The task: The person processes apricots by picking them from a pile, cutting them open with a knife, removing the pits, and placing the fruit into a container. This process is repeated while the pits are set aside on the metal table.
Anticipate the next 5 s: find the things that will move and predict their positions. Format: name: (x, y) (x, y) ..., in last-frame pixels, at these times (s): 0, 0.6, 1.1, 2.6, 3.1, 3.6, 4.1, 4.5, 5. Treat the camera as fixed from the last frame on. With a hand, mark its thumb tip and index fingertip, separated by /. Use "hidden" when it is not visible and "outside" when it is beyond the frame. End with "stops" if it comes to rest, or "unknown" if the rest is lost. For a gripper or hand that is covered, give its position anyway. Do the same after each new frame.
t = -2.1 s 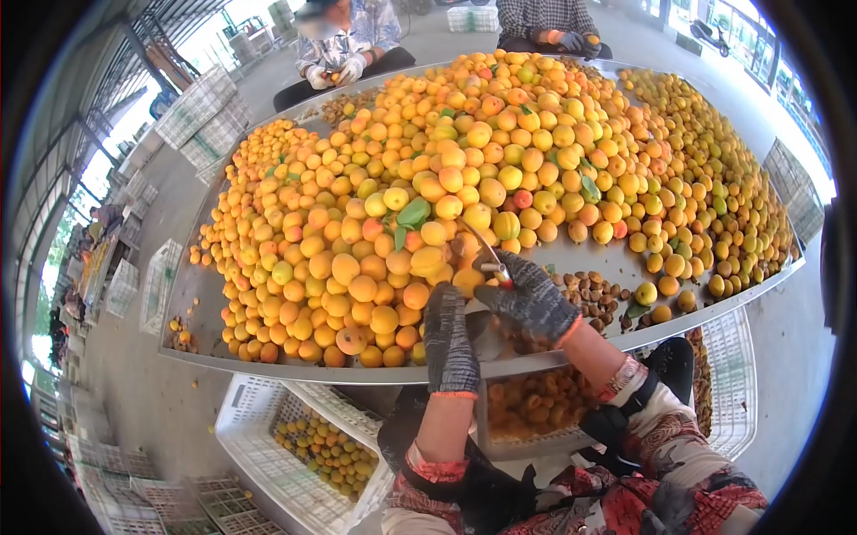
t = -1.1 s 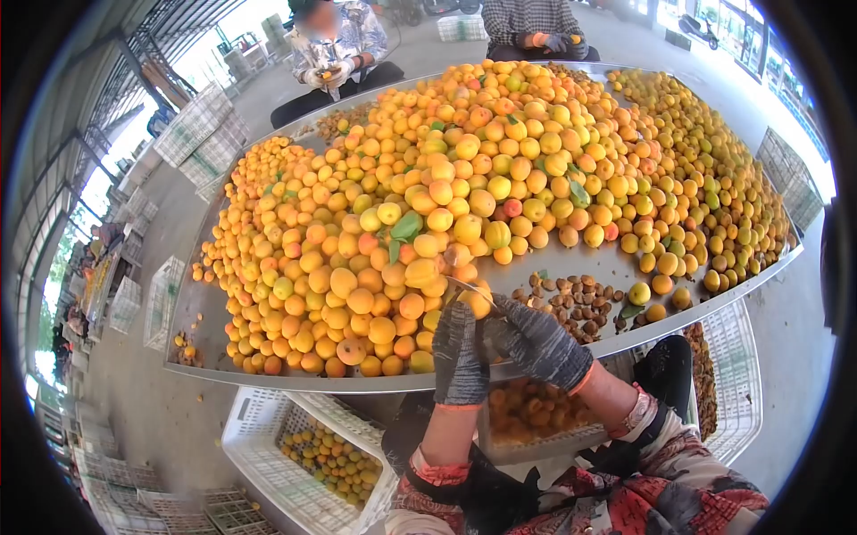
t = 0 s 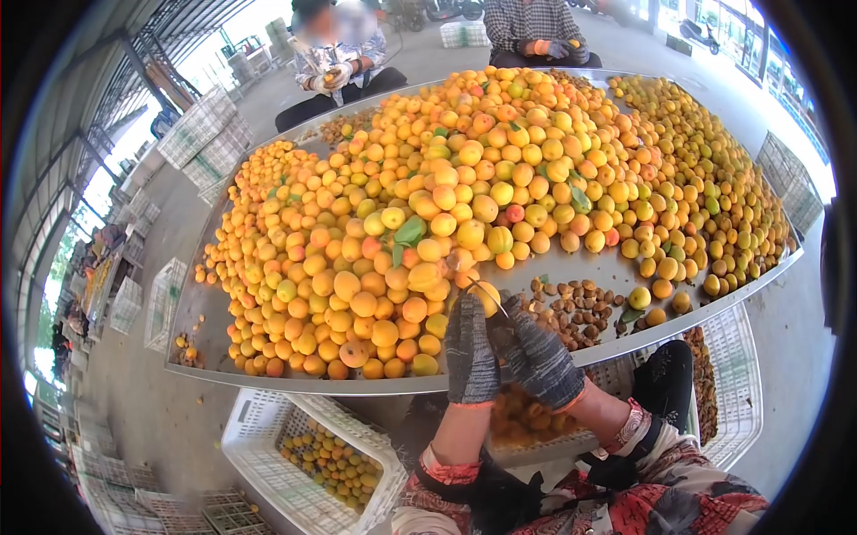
curved knife with red handle: (503, 312) (541, 309) (537, 295) (557, 307) (600, 248) (593, 243) (558, 262) (539, 281) (566, 281)
orange apricot: (482, 298) (468, 299) (504, 311) (524, 321) (520, 323) (523, 317) (512, 311) (510, 310) (535, 298)
left hand: (473, 303)/(478, 291) (465, 300)/(477, 298) (477, 298)/(493, 292) (510, 316)/(514, 307) (513, 321)/(510, 305) (518, 311)/(520, 300) (497, 297)/(516, 292) (492, 296)/(507, 293) (527, 312)/(531, 305)
right hand: (501, 343)/(499, 308) (531, 332)/(520, 320) (505, 332)/(511, 294) (539, 320)/(540, 296) (580, 249)/(582, 225) (575, 243)/(580, 222) (557, 237)/(559, 234) (524, 289)/(521, 279) (554, 299)/(548, 288)

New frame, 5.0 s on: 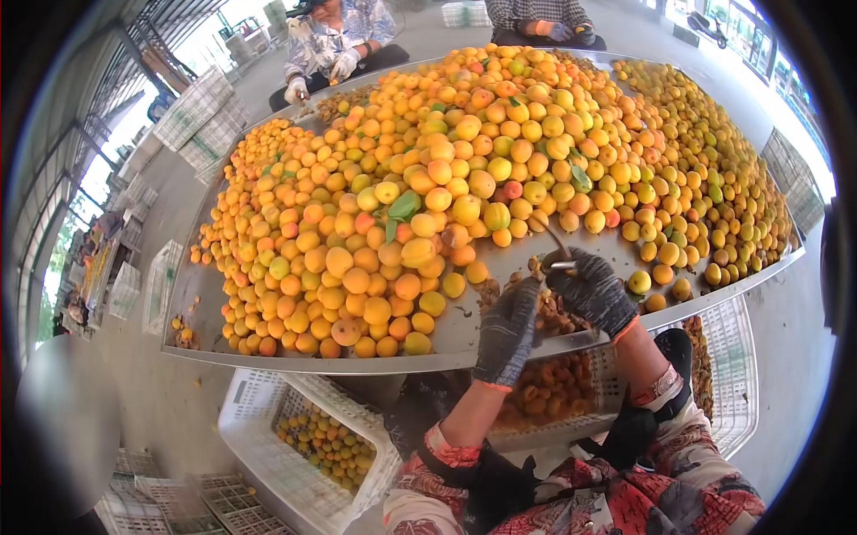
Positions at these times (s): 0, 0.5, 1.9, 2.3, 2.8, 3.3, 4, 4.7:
curved knife with red handle: (564, 261) (511, 258) (521, 243) (528, 272) (526, 297) (508, 299) (511, 297) (511, 291)
reddish-orange apricot: (462, 254) (462, 254) (492, 257) (484, 282) (470, 283) (477, 290) (487, 285) (487, 285)
left hand: (523, 291)/(528, 285) (557, 349)/(560, 330) (471, 293)/(461, 273) (472, 289)/(479, 263) (467, 297)/(464, 263) (483, 307)/(476, 278) (473, 289)/(484, 277) (484, 292)/(479, 268)
right hand: (552, 279)/(545, 267) (501, 275)/(496, 253) (497, 269)/(496, 240) (504, 298)/(498, 264) (535, 338)/(530, 307) (516, 336)/(508, 292) (518, 335)/(511, 296) (528, 330)/(514, 297)

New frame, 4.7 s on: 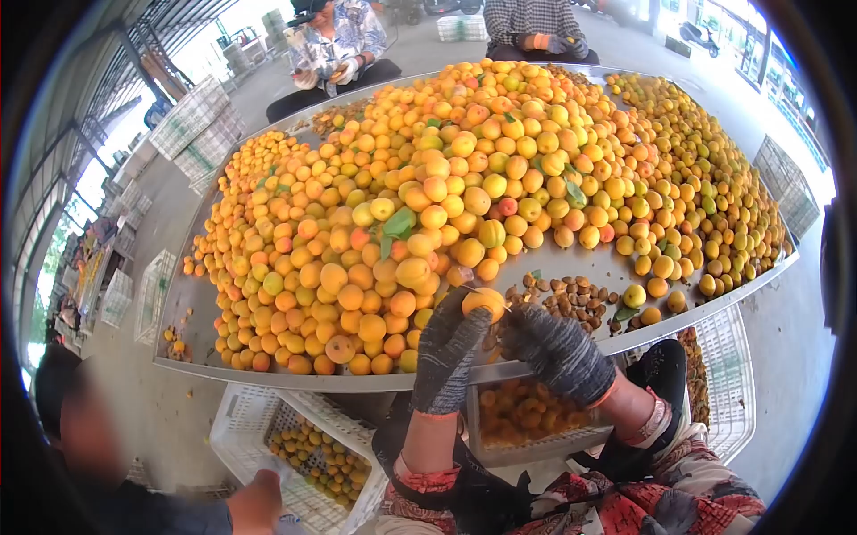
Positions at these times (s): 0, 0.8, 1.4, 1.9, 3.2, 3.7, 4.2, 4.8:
curved knife with red handle: (508, 309) (491, 313) (527, 302) (529, 315) (598, 297) (571, 296) (558, 307) (622, 235)
reddish-orange apricot: (483, 304) (472, 308) (502, 322) (490, 320) (536, 318) (527, 304) (514, 309) (523, 313)
left hand: (481, 310)/(475, 287) (482, 316)/(480, 307) (480, 312)/(501, 310) (462, 304)/(478, 296) (523, 329)/(525, 307) (533, 317)/(527, 294) (522, 312)/(513, 292) (517, 313)/(518, 296)
right hand: (525, 347)/(510, 315) (507, 359)/(497, 322) (525, 347)/(514, 294) (488, 338)/(503, 291) (587, 312)/(580, 282) (551, 321)/(546, 287) (539, 321)/(536, 297) (606, 226)/(595, 204)

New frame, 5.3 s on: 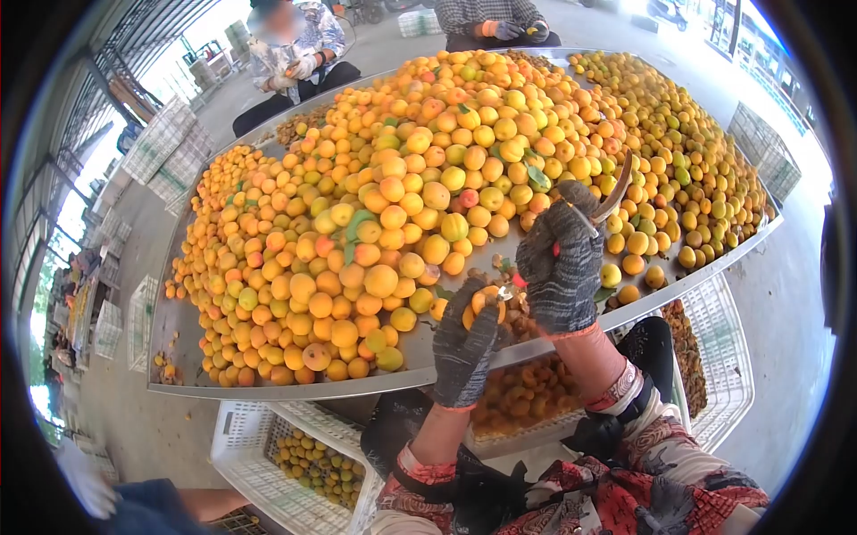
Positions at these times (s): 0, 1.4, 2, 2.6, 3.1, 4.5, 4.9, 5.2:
curved knife with red handle: (584, 223) (557, 244) (584, 237) (568, 246) (547, 237) (552, 267) (514, 281) (494, 280)
reddish-orange apricot: (483, 306) (489, 315) (473, 311) (484, 312) (477, 316) (464, 333) (528, 392) hidden
left hand: (497, 312)/(481, 287) (510, 333)/(496, 302) (492, 319)/(479, 287) (478, 312)/(478, 293) (458, 293)/(484, 294) (479, 330)/(471, 315) (539, 393)/(540, 371) (493, 349)/(483, 317)
right hand: (564, 214)/(561, 190) (508, 257)/(507, 230) (536, 245)/(531, 220) (523, 248)/(527, 221) (511, 249)/(505, 225) (544, 283)/(542, 273) (511, 300)/(509, 274) (494, 311)/(484, 277)

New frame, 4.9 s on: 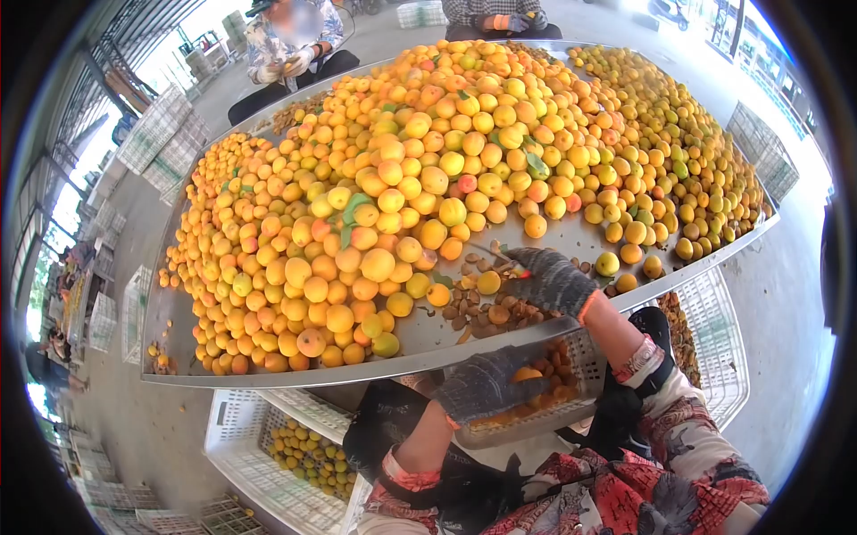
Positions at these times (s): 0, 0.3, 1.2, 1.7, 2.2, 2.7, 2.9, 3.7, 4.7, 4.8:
curved knife with red handle: (513, 266) (493, 265) (473, 313) (484, 307) (492, 300) (484, 290) (481, 294) (481, 286) (471, 277) (465, 278)
yellow apricot: (489, 282) (475, 279) (428, 294) (445, 298) (453, 291) (459, 286) (454, 291) (446, 281) (437, 287) (437, 289)
left hand: (539, 379)/(540, 357) (492, 333)/(481, 302) (436, 316)/(421, 271) (451, 311)/(440, 284) (461, 305)/(449, 283) (465, 300)/(456, 281) (462, 300)/(453, 279) (443, 286)/(442, 271) (463, 293)/(455, 280) (459, 291)/(457, 285)
right hand: (510, 285)/(507, 260) (493, 296)/(482, 262) (482, 348)/(478, 317) (498, 336)/(488, 311) (507, 332)/(494, 301) (494, 328)/(486, 291) (498, 329)/(481, 295) (494, 318)/(483, 297) (480, 322)/(467, 294) (485, 323)/(471, 294)

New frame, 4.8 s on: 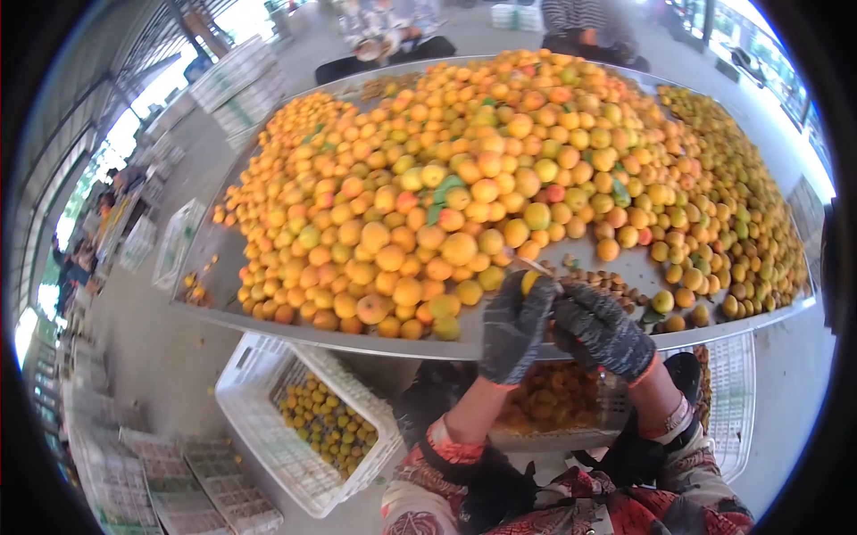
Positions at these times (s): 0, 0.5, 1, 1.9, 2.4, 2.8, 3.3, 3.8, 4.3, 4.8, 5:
curved knife with red handle: (553, 280) (560, 283) (559, 290) (563, 287) (567, 292) (574, 300) (563, 295) (550, 297) (559, 297) (564, 303) (551, 303)
yellow apricot: (533, 282) (540, 270) (538, 281) (538, 281) (546, 283) (552, 292) (544, 290) (539, 281) (539, 281) (521, 279) (517, 282)
left hand: (548, 290)/(545, 284) (547, 297)/(535, 270) (541, 301)/(538, 281) (531, 289)/(528, 280) (542, 290)/(537, 274) (554, 297)/(549, 280) (553, 296)/(544, 275) (536, 282)/(536, 275) (533, 281)/(533, 278) (505, 272)/(523, 269) (502, 275)/(519, 275)
right hand: (562, 325)/(554, 295) (563, 317)/(567, 275) (562, 339)/(556, 314) (570, 326)/(560, 307) (571, 334)/(565, 301) (577, 346)/(567, 320) (572, 341)/(563, 309) (553, 341)/(553, 304) (566, 338)/(561, 314) (572, 337)/(569, 306) (556, 343)/(552, 312)

